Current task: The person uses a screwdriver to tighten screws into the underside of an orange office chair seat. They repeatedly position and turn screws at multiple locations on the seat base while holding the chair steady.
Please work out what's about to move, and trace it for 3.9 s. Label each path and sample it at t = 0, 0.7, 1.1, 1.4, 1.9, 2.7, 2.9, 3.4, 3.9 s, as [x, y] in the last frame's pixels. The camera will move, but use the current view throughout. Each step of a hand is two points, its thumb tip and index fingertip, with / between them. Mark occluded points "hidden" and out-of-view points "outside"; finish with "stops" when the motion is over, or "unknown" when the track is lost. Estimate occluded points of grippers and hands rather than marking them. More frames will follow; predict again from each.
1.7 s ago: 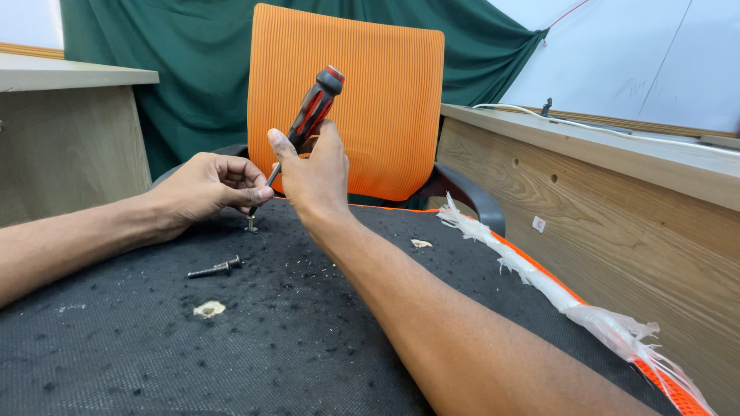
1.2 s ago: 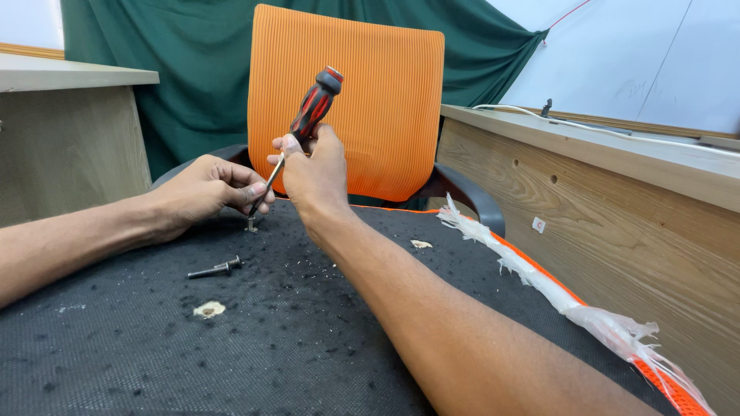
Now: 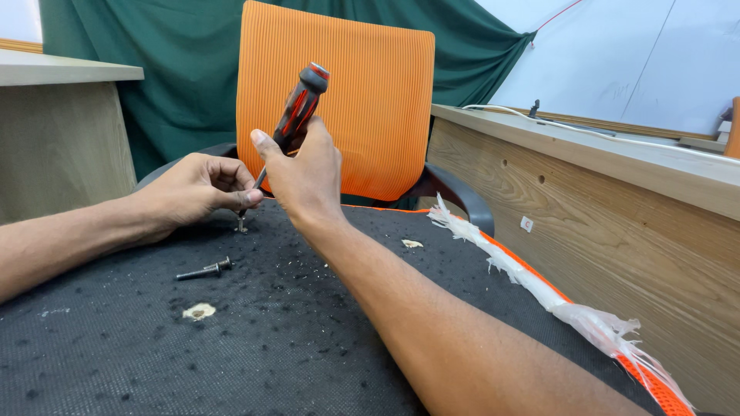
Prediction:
left hand: [260, 199]/[253, 203] [260, 198]/[254, 202] [258, 192]/[262, 208] [255, 190]/[260, 206] [257, 191]/[259, 204] [262, 203]/[248, 202] [258, 203]/[253, 201] [258, 194]/[255, 199] [257, 183]/[264, 202]
right hand: [258, 135]/[283, 138] [260, 132]/[293, 131] [282, 133]/[288, 139] [268, 138]/[293, 139] [273, 137]/[284, 134] [269, 137]/[278, 139] [278, 137]/[280, 128] [263, 135]/[286, 136] [272, 136]/[279, 133]

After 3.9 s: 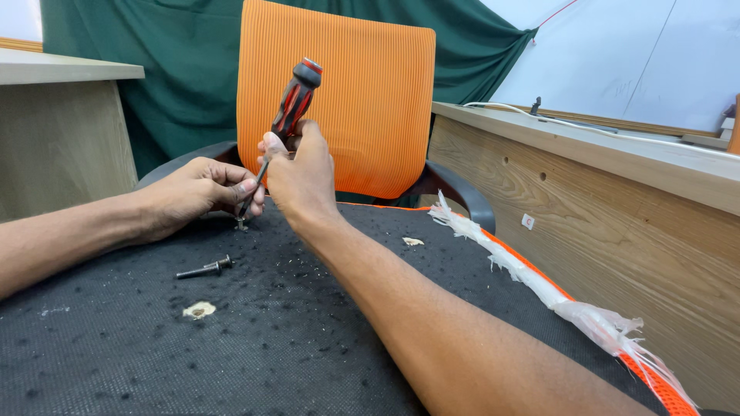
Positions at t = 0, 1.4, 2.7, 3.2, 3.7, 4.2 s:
left hand: [255, 182]/[262, 201] [253, 190]/[261, 200] [260, 199]/[254, 204] [255, 193]/[259, 204] [254, 199]/[254, 203] [260, 202]/[247, 202]
right hand: [270, 135]/[278, 132] [276, 136]/[280, 130] [266, 142]/[287, 151] [274, 144]/[287, 140] [267, 131]/[277, 135] [264, 138]/[288, 140]

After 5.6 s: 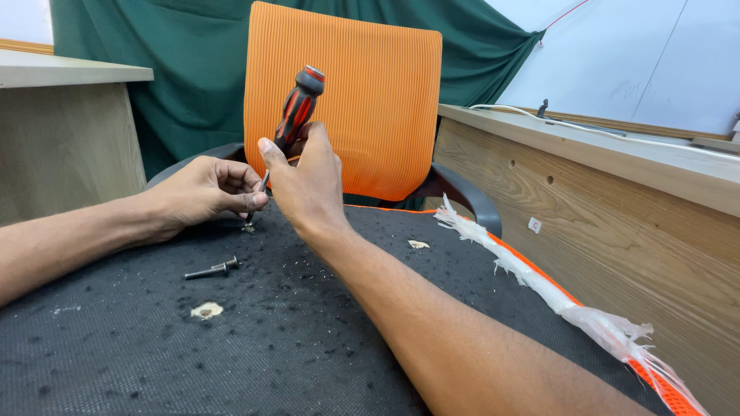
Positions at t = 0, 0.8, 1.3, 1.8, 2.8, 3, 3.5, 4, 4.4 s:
right hand: [266, 143]/[287, 143] [273, 146]/[289, 150] [273, 143]/[301, 146] [281, 145]/[292, 141] [273, 145]/[290, 146] [273, 134]/[279, 132] [273, 136]/[284, 137] [285, 136]/[297, 125] [267, 138]/[282, 135]

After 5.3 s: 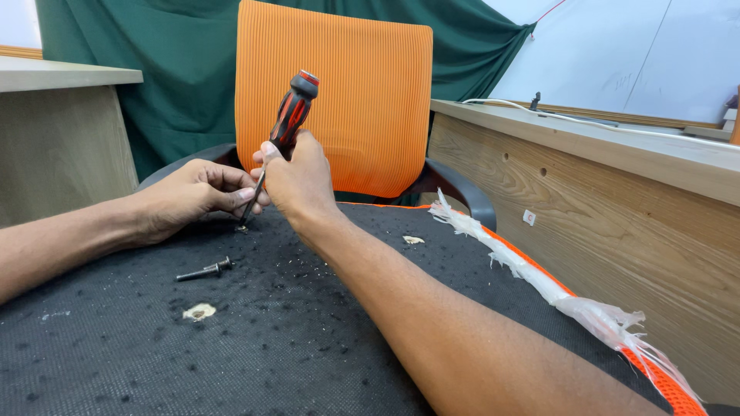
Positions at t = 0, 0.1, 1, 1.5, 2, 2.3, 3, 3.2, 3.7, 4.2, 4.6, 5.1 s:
left hand: [254, 193]/[263, 205] [257, 194]/[257, 203] [254, 202]/[255, 207] [259, 202]/[251, 201] [253, 196]/[259, 204] [259, 204]/[252, 203] [258, 199]/[252, 203] [258, 196]/[258, 204] [266, 202]/[250, 207] [253, 198]/[264, 205] [260, 207]/[249, 209] [255, 199]/[261, 214]
right hand: [265, 142]/[272, 146] [264, 145]/[276, 149] [251, 142]/[267, 143] [256, 138]/[283, 140] [264, 141]/[274, 139] [266, 144]/[286, 147] [257, 142]/[276, 145] [262, 144]/[278, 148] [267, 146]/[290, 147] [269, 142]/[269, 132] [260, 139]/[268, 134] [259, 148]/[276, 145]

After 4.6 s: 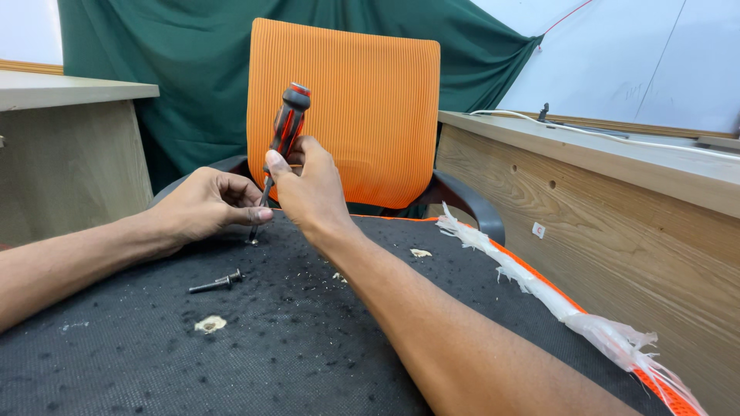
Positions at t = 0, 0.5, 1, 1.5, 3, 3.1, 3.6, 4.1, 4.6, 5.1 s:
red and black screwdriver: [282, 144] [283, 146] [289, 150] [278, 146] [268, 150] [267, 151] [260, 148] [255, 145] [248, 145] [247, 147]
left hand: [269, 218]/[258, 220] [264, 210]/[270, 224] [262, 215]/[270, 221] [259, 212]/[261, 216] [257, 215]/[264, 224] [258, 215]/[267, 224] [257, 211]/[266, 227] [240, 213]/[261, 207] [248, 219]/[255, 218] [246, 226]/[255, 224]
right hand: [269, 152]/[277, 147] [268, 160]/[285, 157] [266, 165]/[290, 167] [255, 165]/[281, 166] [273, 108]/[273, 76] [273, 113]/[276, 86] [259, 111]/[270, 99] [238, 127]/[256, 133] [241, 148]/[237, 142] [239, 156]/[248, 164]

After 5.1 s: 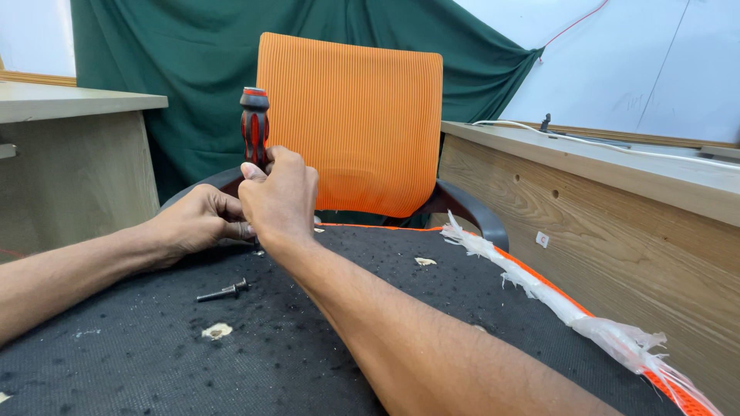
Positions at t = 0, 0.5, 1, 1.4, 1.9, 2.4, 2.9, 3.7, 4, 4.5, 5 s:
red and black screwdriver: [256, 157] [292, 135] [360, 165] [387, 136] [423, 211] [413, 236] [408, 240] [470, 234] [532, 273] [508, 239] [519, 241]
orange seat cushion with black underside: [335, 322] [335, 322] [335, 322] [335, 322] [335, 322] [335, 322] [335, 322] [335, 322] [337, 297] [338, 272] [341, 257]
left hand: [253, 234]/[262, 231] [264, 229]/[273, 222] [247, 282]/[253, 275] [247, 291]/[249, 275] [263, 270]/[231, 272] [339, 274]/[336, 241] [345, 276]/[335, 273] [281, 217]/[262, 215] [219, 225]/[177, 245] [212, 218]/[179, 245] [204, 215]/[176, 240]
right hand: [248, 166]/[256, 174] [281, 138]/[299, 137] [349, 165]/[368, 159] [370, 140]/[389, 131] [407, 181]/[408, 194] [398, 207]/[405, 217] [390, 212]/[398, 222] [444, 206]/[455, 217] [485, 253]/[505, 257] [473, 221]/[490, 228] [484, 215]/[499, 227]

